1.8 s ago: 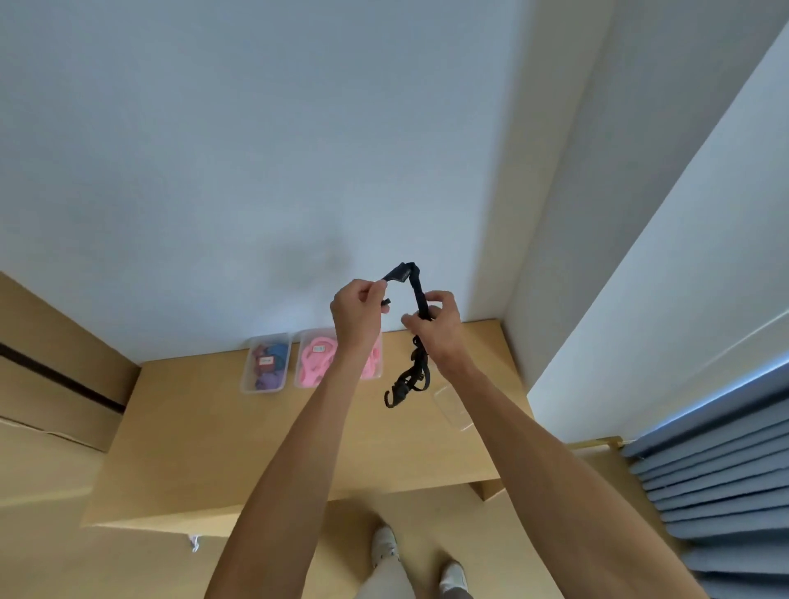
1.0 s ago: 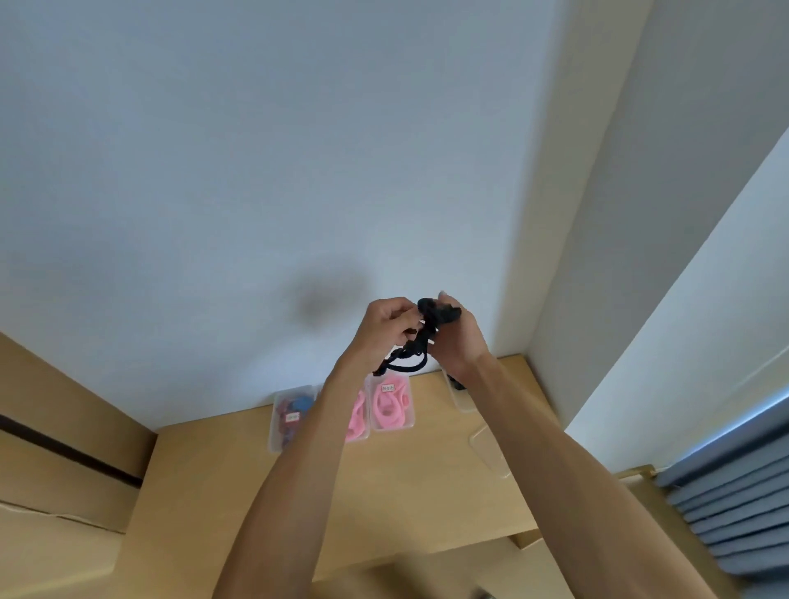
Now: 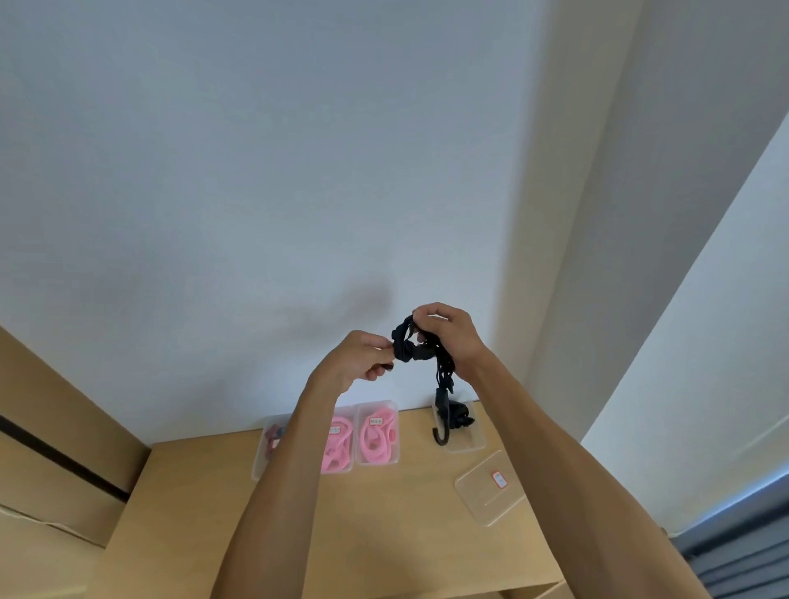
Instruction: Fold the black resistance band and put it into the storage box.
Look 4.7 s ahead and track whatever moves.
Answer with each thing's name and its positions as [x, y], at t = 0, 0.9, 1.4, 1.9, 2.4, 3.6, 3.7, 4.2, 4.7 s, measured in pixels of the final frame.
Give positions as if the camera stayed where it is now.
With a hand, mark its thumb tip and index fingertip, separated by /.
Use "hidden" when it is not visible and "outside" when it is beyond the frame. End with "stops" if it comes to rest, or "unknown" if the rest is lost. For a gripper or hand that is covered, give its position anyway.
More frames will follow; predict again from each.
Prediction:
black resistance band with hooks: [425, 353] [405, 365] [410, 326] [391, 350] [422, 359] [415, 341] [412, 340] [425, 344] [426, 344]
left hand: [395, 355]/[400, 360] [381, 358]/[391, 364] [388, 332]/[397, 333] [364, 350]/[369, 360] [396, 360]/[411, 360] [405, 362]/[406, 359] [404, 361]/[411, 359] [408, 362]/[416, 369] [409, 347]/[410, 353]
right hand: [413, 317]/[414, 322] [412, 343]/[393, 333] [419, 343]/[415, 342] [405, 359]/[404, 345] [424, 317]/[426, 332] [429, 349]/[428, 351] [421, 347]/[425, 352] [428, 354]/[437, 344] [432, 348]/[441, 339]

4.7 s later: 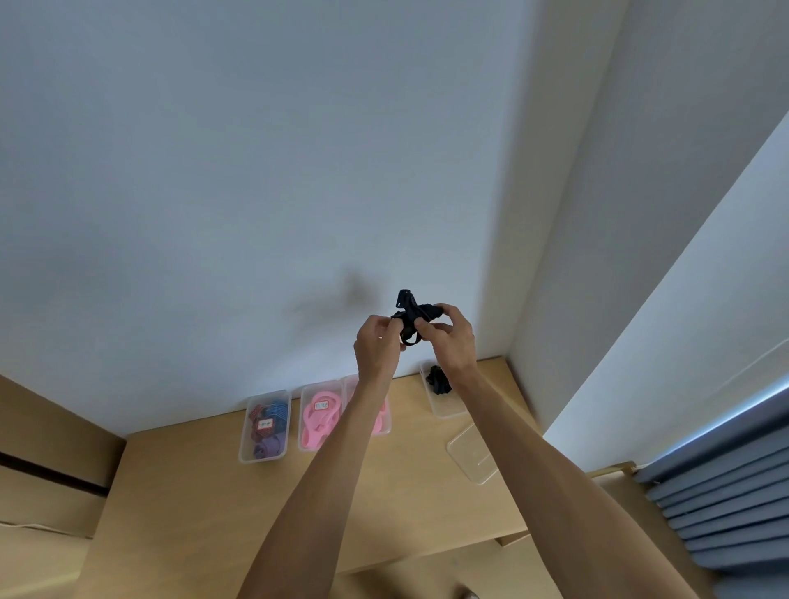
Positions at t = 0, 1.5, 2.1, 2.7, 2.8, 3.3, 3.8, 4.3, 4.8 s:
black resistance band with hooks: [413, 316] [449, 369] [446, 374] [435, 379] stops
clear plastic lid with label: [475, 453] [475, 453] [475, 453] [475, 453] [475, 453] [486, 449] [494, 446] [462, 394] [433, 418]
left hand: [395, 320]/[397, 327] [436, 390]/[437, 385] [435, 393]/[439, 394] [418, 402]/[417, 395] [415, 399]/[414, 391] [466, 424]/[475, 421] [475, 425]/[478, 421] [439, 378]/[440, 380] [405, 402]/[413, 400]
right hand: [420, 320]/[429, 309] [450, 384]/[456, 380] [456, 394]/[456, 391] [454, 390]/[450, 381] [453, 393]/[452, 383] [488, 425]/[508, 428] [510, 436]/[517, 438] [488, 379]/[486, 373] [457, 404]/[454, 398]

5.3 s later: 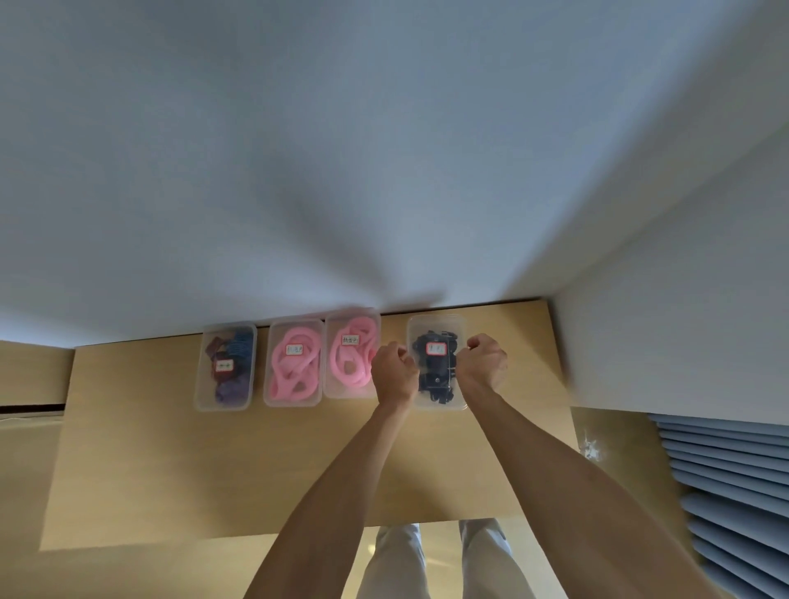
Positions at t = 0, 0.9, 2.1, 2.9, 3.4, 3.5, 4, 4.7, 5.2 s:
clear plastic lid with label: [435, 361] [434, 364] [435, 367] [435, 365] [435, 365] [436, 366] [434, 370] [436, 365] [437, 345]
left hand: [405, 360]/[410, 361] [404, 358]/[407, 362] [405, 343]/[406, 352] [423, 348]/[409, 342] [402, 332]/[405, 346] [402, 333]/[409, 347] [402, 341]/[409, 353] [410, 402]/[410, 402] [409, 384]/[406, 384]
right hand: [475, 359]/[464, 348] [474, 358]/[462, 356] [469, 347]/[463, 331] [433, 340]/[460, 334] [436, 339]/[457, 336] [452, 330]/[455, 338] [468, 347]/[466, 343] [466, 405]/[461, 402] [472, 385]/[465, 381]

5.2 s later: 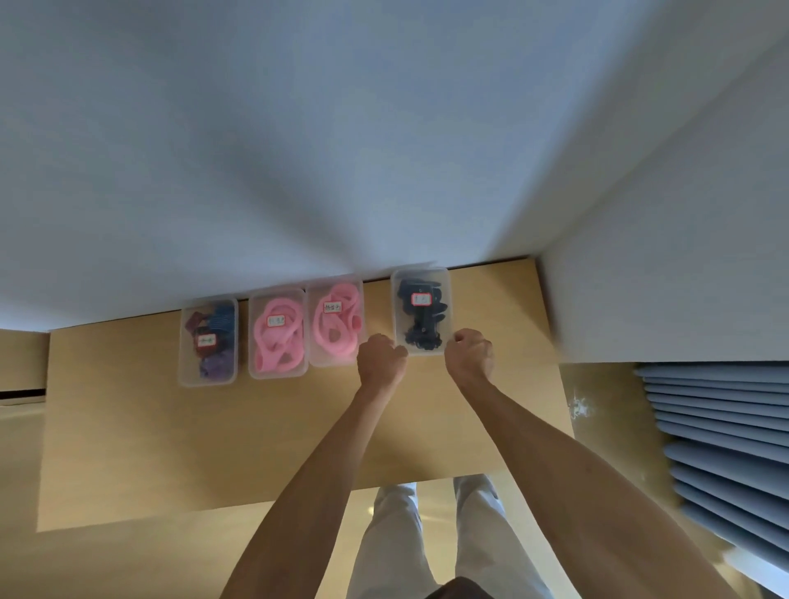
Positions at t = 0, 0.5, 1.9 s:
clear plastic storage box: [422, 312] [422, 309] [392, 314]
clear plastic lid with label: [422, 308] [422, 304] [391, 311]
left hand: [395, 348]/[392, 349] [387, 318]/[394, 314] [307, 350]/[291, 321]
right hand: [459, 345]/[452, 342] [458, 317]/[462, 317] [387, 340]/[387, 305]

